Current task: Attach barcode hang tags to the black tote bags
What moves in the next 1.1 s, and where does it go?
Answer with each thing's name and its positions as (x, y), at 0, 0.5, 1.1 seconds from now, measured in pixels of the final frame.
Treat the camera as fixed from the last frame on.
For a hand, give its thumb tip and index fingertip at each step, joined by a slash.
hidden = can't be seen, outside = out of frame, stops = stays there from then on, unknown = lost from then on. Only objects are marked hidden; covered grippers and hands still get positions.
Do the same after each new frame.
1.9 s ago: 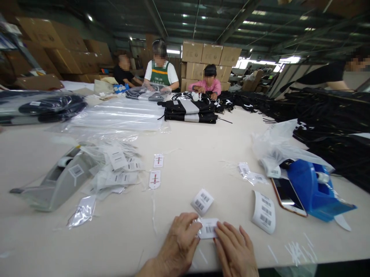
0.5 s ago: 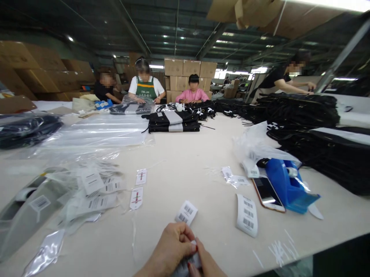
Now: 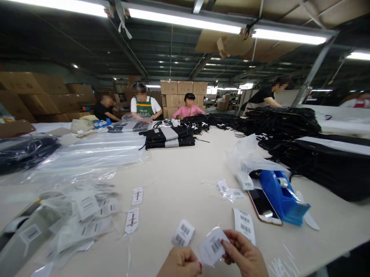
white hang tag in clear sleeve: (213, 246) (230, 193) (230, 193)
short curled barcode label strip: (183, 233) (183, 233) (191, 234)
left hand: (202, 267)/(198, 271) (183, 222)/(179, 214) (194, 240)/(192, 237)
right hand: (226, 233)/(224, 230) (237, 191)/(239, 191) (197, 234)/(197, 225)

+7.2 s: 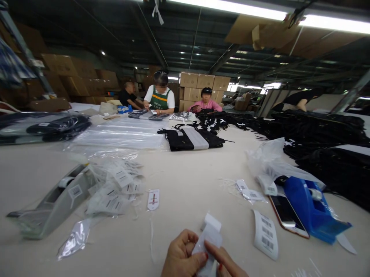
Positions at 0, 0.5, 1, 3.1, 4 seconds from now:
white hang tag in clear sleeve: (207, 245) (200, 252) (198, 250) (200, 254) (194, 256)
single barcode sticker: hidden hidden (215, 260) (208, 264) (199, 254)
left hand: (209, 251)/(201, 248) (201, 247)/(194, 254) (175, 258)/(176, 258) (194, 261)/(194, 257) (184, 265)/(191, 270)

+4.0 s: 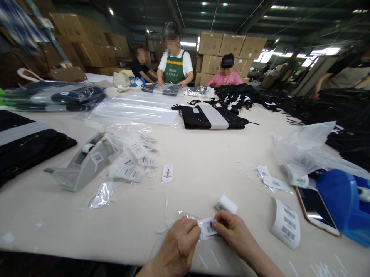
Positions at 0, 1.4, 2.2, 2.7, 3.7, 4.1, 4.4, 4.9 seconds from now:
white hang tag in clear sleeve: (206, 229) (204, 223) (198, 225) (199, 226) (233, 214) (275, 180) stops
white hang tag in clear sleeve: (168, 173) (168, 173) (168, 173) (168, 173) (168, 173) (168, 173) (169, 172) (177, 181)
single barcode sticker: (210, 228) (208, 223) (201, 225) (201, 227) (236, 212) (277, 180) stops
left hand: (196, 235)/(202, 239) (192, 231)/(189, 217) (192, 239)/(190, 217) (198, 237)/(195, 233) (242, 245)/(229, 241) (214, 162)/(215, 158) (166, 176)/(169, 165) (173, 173)/(168, 173)
right hand: (212, 222)/(216, 229) (212, 229)/(217, 220) (215, 235)/(211, 225) (212, 237)/(210, 231) (250, 218)/(247, 212) (297, 176)/(297, 177) (272, 205)/(268, 198) (220, 220)/(217, 210)

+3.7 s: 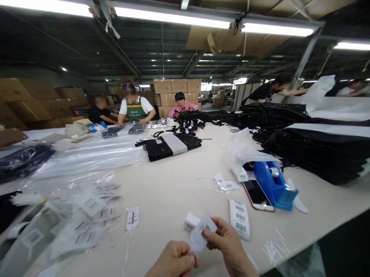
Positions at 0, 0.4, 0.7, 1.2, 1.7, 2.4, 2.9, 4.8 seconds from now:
white hang tag in clear sleeve: (202, 233) (227, 184) stops
white hang tag in clear sleeve: (132, 218) (132, 218) (134, 217) (138, 224) (171, 241) (179, 257) (175, 269) (180, 263)
single barcode sticker: (205, 229) (229, 184) stops
left hand: (198, 261)/(194, 266) (172, 189)/(175, 185) (132, 222)/(135, 207) (136, 217)/(130, 219) (173, 254)/(172, 252) (180, 267)/(180, 276) (173, 271)/(179, 275) outside
right hand: (202, 231)/(204, 226) (229, 177)/(233, 177) (218, 209)/(218, 204) (179, 246)/(177, 237) (169, 246)/(171, 253) (173, 262)/(175, 269) (187, 250)/(185, 258) (196, 257)/(190, 264)

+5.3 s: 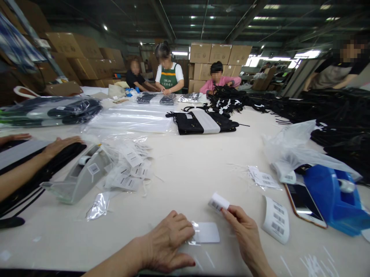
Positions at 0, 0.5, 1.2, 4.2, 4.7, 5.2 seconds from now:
short curled barcode label strip: (219, 203) (222, 229) (231, 256) hidden hidden hidden
single barcode sticker: hidden hidden hidden hidden (216, 269) (211, 232)
left hand: (194, 257)/(195, 238) (220, 243)/(224, 243) (215, 229)/(217, 217) unknown
right hand: (224, 209)/(224, 212) (231, 224)/(232, 222) (245, 251)/(235, 242) unknown

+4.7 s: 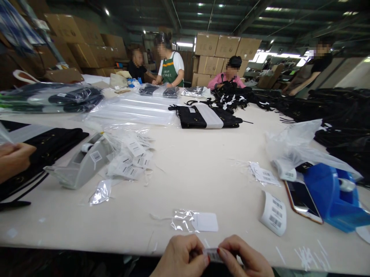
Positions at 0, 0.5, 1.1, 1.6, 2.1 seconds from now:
single barcode sticker: (213, 255) (209, 222) (207, 222) (205, 222) hidden
left hand: (202, 257)/(204, 256) (194, 226)/(197, 233) (193, 227)/(195, 235) (196, 230)/(202, 224) (193, 228)/(198, 228)

